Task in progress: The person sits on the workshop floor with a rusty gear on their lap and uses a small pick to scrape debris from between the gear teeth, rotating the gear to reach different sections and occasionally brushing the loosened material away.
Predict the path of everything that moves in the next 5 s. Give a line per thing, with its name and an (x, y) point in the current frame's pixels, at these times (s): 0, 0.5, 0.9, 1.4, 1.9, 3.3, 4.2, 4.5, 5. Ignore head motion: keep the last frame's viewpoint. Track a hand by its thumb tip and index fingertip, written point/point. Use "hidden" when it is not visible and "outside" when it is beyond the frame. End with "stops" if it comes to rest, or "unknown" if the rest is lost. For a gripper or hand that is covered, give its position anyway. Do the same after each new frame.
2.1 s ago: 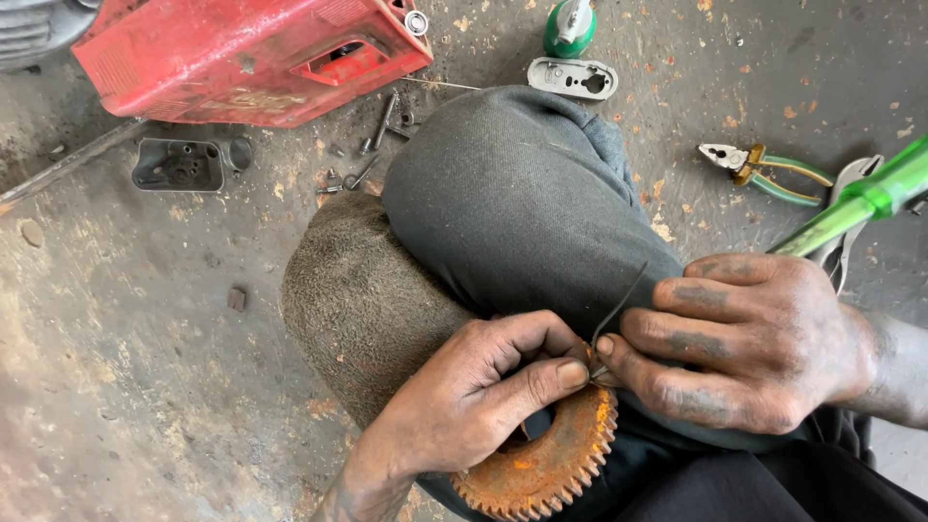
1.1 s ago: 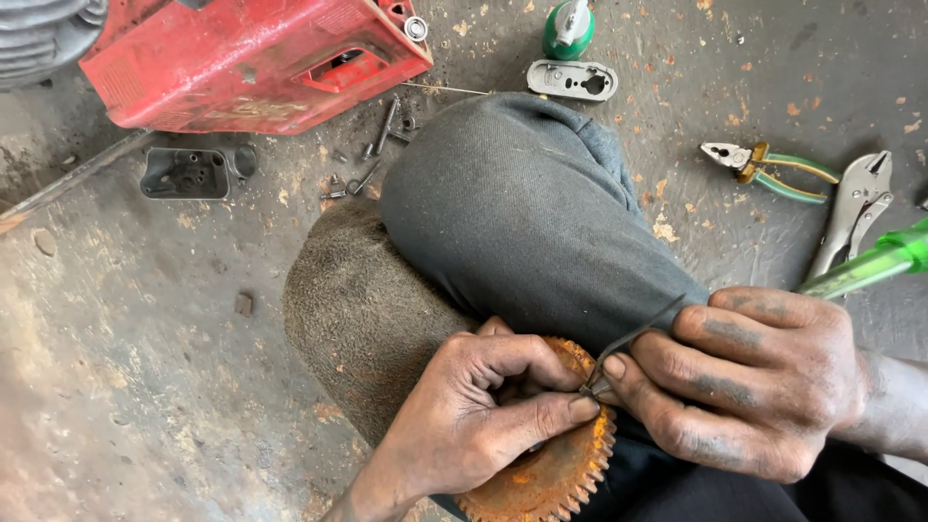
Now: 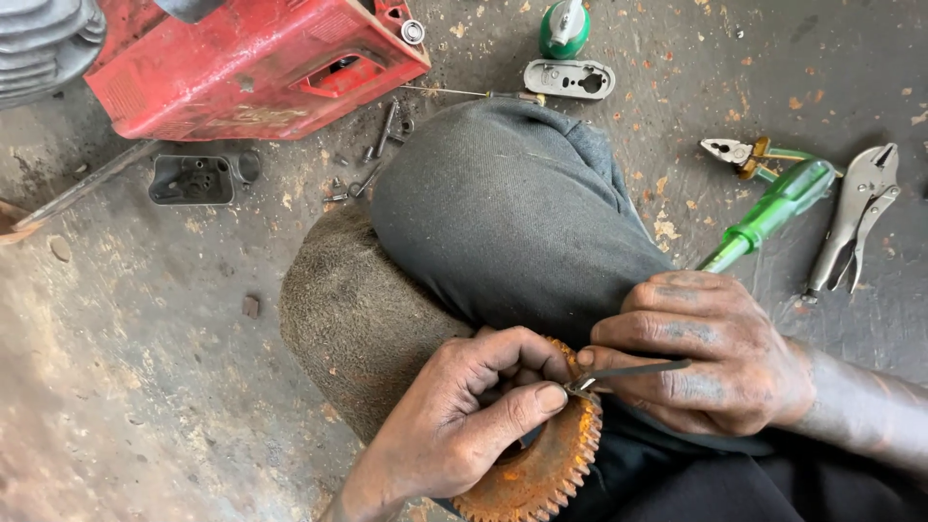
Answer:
rusty gear stack bound with a zip tie: (528, 447) (530, 444) (531, 447) (529, 439) (533, 442) (535, 444) (527, 454) (545, 454) (524, 466)
green-handled screwdriver: (737, 244) (732, 246) (723, 253) (723, 263) (738, 258) (804, 252) (849, 265) (824, 222) (791, 323)
left hand: (553, 398)/(566, 396) (555, 396)/(564, 401) (555, 392)/(566, 397) (554, 380)/(570, 380) (556, 383)/(565, 386) (559, 379)/(563, 388) (549, 384)/(559, 389) (555, 404)/(556, 405) (558, 436)/(557, 418)
right hand: (614, 378)/(594, 368) (613, 382)/(595, 371) (614, 387)/(603, 380) (611, 369)/(602, 367) (613, 370)/(601, 363) (612, 379)/(599, 370) (607, 382)/(597, 379) (618, 349)/(605, 345) (777, 286)/(769, 258)

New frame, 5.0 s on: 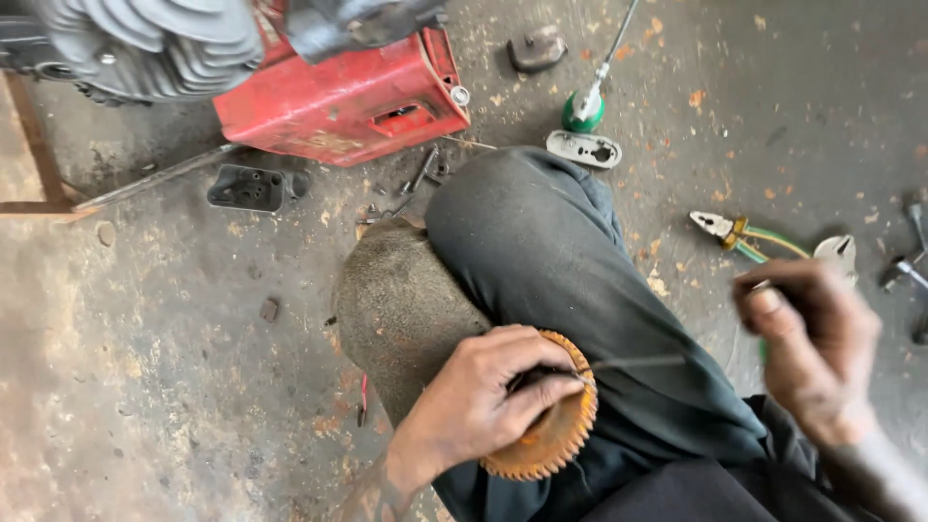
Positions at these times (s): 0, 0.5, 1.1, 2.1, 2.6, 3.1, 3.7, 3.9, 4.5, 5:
rusty gear stack bound with a zip tie: (542, 410) (511, 400) (514, 390) (450, 333) (396, 365) (404, 375) (383, 384) (356, 372) stops
green-handled screwdriver: (763, 336) (691, 360) (606, 366) (551, 265) (453, 278) (438, 251) (466, 286) (565, 342) (556, 333) (554, 341)
left hand: (574, 387)/(574, 373) (520, 373)/(522, 341) (519, 423)/(467, 318) (452, 338)/(405, 264) (381, 383)/(332, 318) (411, 320)/(397, 290) (395, 311)/(382, 313) (397, 317)/(384, 310) (402, 319)/(382, 318) (405, 321)/(388, 312)
right hand: (753, 305)/(748, 284) (547, 424)/(533, 323) (544, 412)/(558, 340) (504, 283)/(500, 259) (413, 288)/(421, 295) (403, 268)/(414, 278) (474, 304)/(460, 280) (456, 332)/(427, 301) (439, 313)/(427, 297) (433, 313)/(413, 296)

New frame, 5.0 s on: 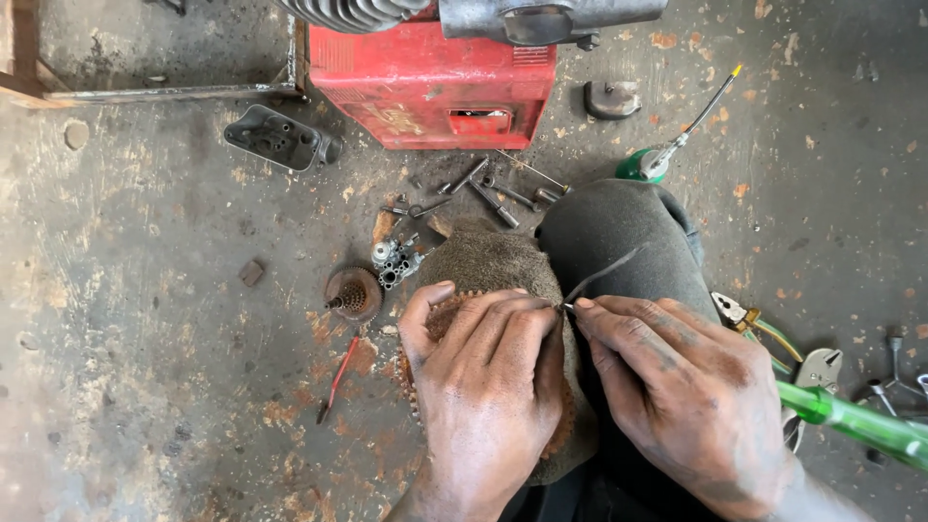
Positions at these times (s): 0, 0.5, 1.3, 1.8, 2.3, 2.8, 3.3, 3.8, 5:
rusty gear stack bound with a zip tie: (489, 377) (496, 379) (516, 379) (524, 388) (528, 379) (521, 375) (558, 390) (551, 403) (552, 420)
green-handled screwdriver: (805, 402) (833, 384) (819, 354) (825, 356) (844, 382) (863, 378) (835, 387) (815, 384) (831, 404)
left hand: (557, 335)/(558, 322) (560, 340)/(564, 328) (578, 354)/(571, 348) (571, 361)/(558, 359) (581, 353)/(580, 352) (576, 350)/(583, 341) (577, 354)/(594, 317) (592, 346)/(605, 328) (585, 348)/(598, 335)
right hand: (596, 334)/(584, 311) (605, 346)/(590, 318) (606, 378)/(603, 352) (626, 383)/(633, 359) (618, 373)/(609, 340) (646, 353)/(642, 325) (643, 401)/(644, 370) (620, 368)/(634, 349) (624, 355)/(626, 336)

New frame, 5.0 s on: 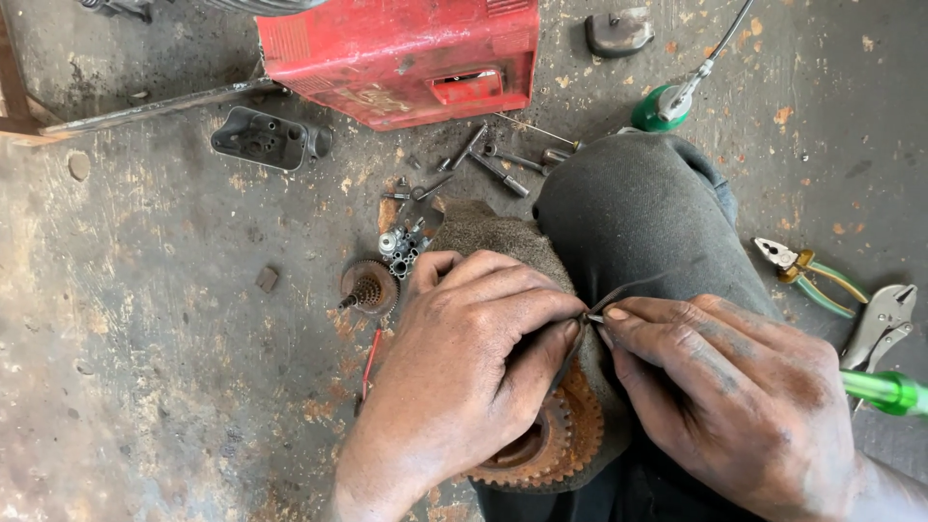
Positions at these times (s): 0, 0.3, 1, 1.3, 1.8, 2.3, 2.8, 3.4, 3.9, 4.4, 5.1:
rusty gear stack bound with a zip tie: (536, 428) (537, 427) (543, 423) (543, 425) (542, 421) (551, 422) (556, 425) (557, 422) (557, 423) (556, 421) (564, 423)
green-handled screwdriver: (863, 387) (864, 383) (864, 379) (865, 379) (876, 376) (877, 388) (885, 409) (883, 405) (850, 390) (884, 401) (889, 401)
left hand: (567, 344)/(582, 326) (567, 341)/(580, 325) (563, 339)/(561, 326) (567, 341)/(568, 334) (567, 338)/(573, 327) (573, 339)/(583, 326) (572, 333)/(577, 329) (569, 338)/(576, 330) (575, 339)/(574, 324) (578, 330)/(581, 324) (584, 326)/(585, 321)
right hand: (618, 342)/(615, 323) (621, 351)/(612, 325) (618, 359)/(616, 337) (622, 367)/(622, 346) (630, 355)/(641, 340) (625, 352)/(633, 341) (623, 345)/(623, 330) (621, 356)/(621, 342) (625, 356)/(629, 324) (626, 348)/(629, 330) (629, 337)/(624, 324)

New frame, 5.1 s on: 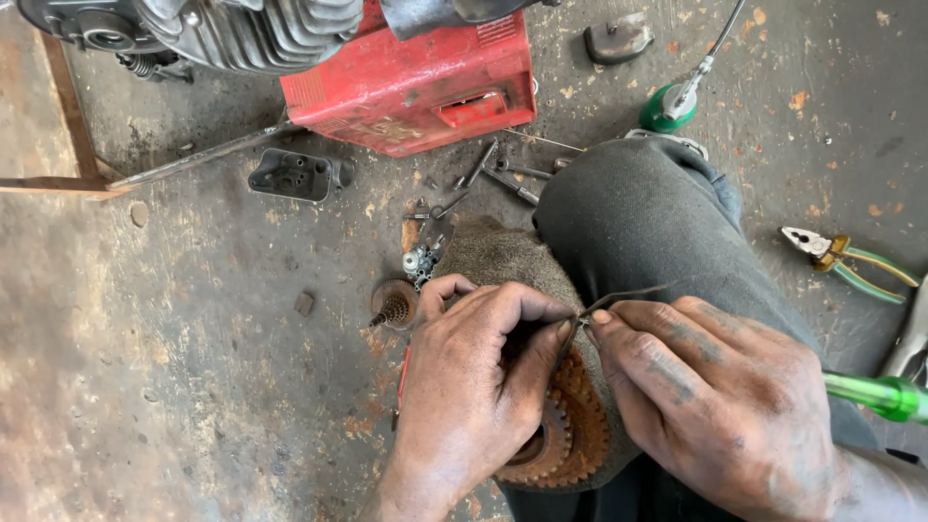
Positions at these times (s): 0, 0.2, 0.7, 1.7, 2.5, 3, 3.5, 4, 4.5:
rusty gear stack bound with a zip tie: (548, 426) (550, 424) (543, 429) (543, 399) (514, 382) (503, 380) (559, 397) (579, 445) (555, 458)
green-handled screwdriver: (858, 390) (863, 390) (857, 381) (856, 251) (753, 184) (766, 180) hidden hidden hidden
left hand: (563, 333)/(563, 328) (563, 334)/(564, 328) (562, 347)/(562, 341) (555, 326)/(567, 301) (514, 322)/(511, 295) (501, 327)/(508, 304) (558, 316)/(560, 289) (599, 323)/(605, 309) (491, 367)/(497, 320)
right hand: (610, 342)/(602, 329) (615, 347)/(599, 327) (613, 362)/(602, 348) (901, 189)/outside (822, 133)/(842, 110) (815, 147)/(802, 147) (847, 244)/(841, 215) (781, 206)/(761, 171) (812, 29)/(783, 13)

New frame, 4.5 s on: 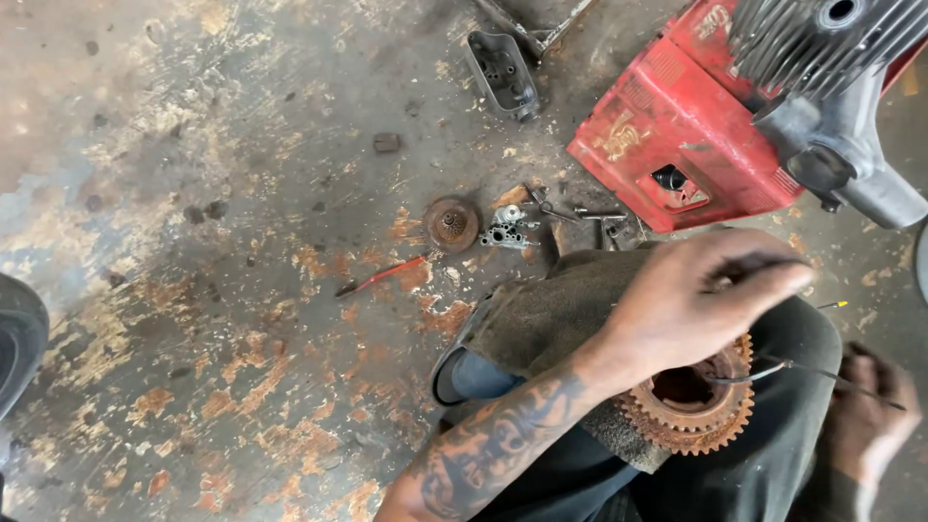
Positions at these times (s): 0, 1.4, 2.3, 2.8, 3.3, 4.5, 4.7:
rusty gear stack bound with a zip tie: (687, 389) (745, 404) (709, 378) (691, 365) (754, 424) (726, 436) (723, 447)
small screwdriver with yellow-trimmed clear handle: hidden hidden (657, 324) (801, 357) (791, 483) outside outside
left hand: (792, 293)/(796, 278) (771, 419)/(772, 342) (644, 355)/(630, 353) (739, 365)/(727, 316) (804, 453)/(820, 342) (809, 406)/(820, 403) (808, 404)/(812, 401)

